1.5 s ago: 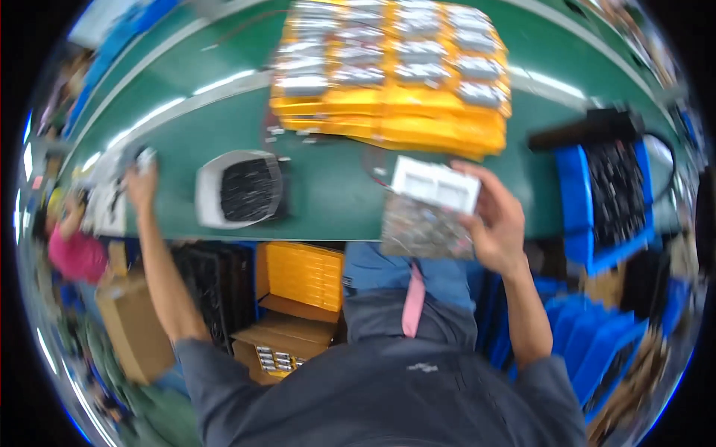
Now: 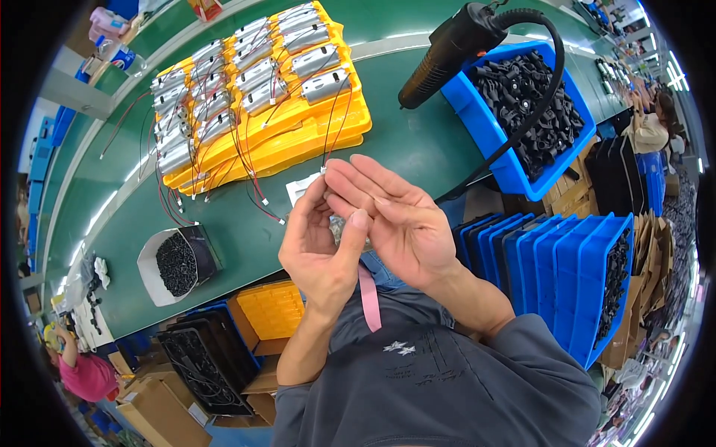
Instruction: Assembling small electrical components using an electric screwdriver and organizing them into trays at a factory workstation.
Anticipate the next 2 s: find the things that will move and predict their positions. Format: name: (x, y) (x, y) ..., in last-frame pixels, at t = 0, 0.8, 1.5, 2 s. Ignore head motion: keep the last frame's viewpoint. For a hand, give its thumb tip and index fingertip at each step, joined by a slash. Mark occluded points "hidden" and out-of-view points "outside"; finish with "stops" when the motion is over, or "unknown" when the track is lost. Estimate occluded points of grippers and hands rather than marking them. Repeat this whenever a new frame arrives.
left hand: (359, 217)/(321, 175) (132, 205)/(124, 193) (151, 121)/(170, 120) (148, 126)/(161, 123)
right hand: (385, 194)/(356, 157) (375, 177)/(320, 158) (361, 41)/(360, 57) (321, 49)/(311, 55)

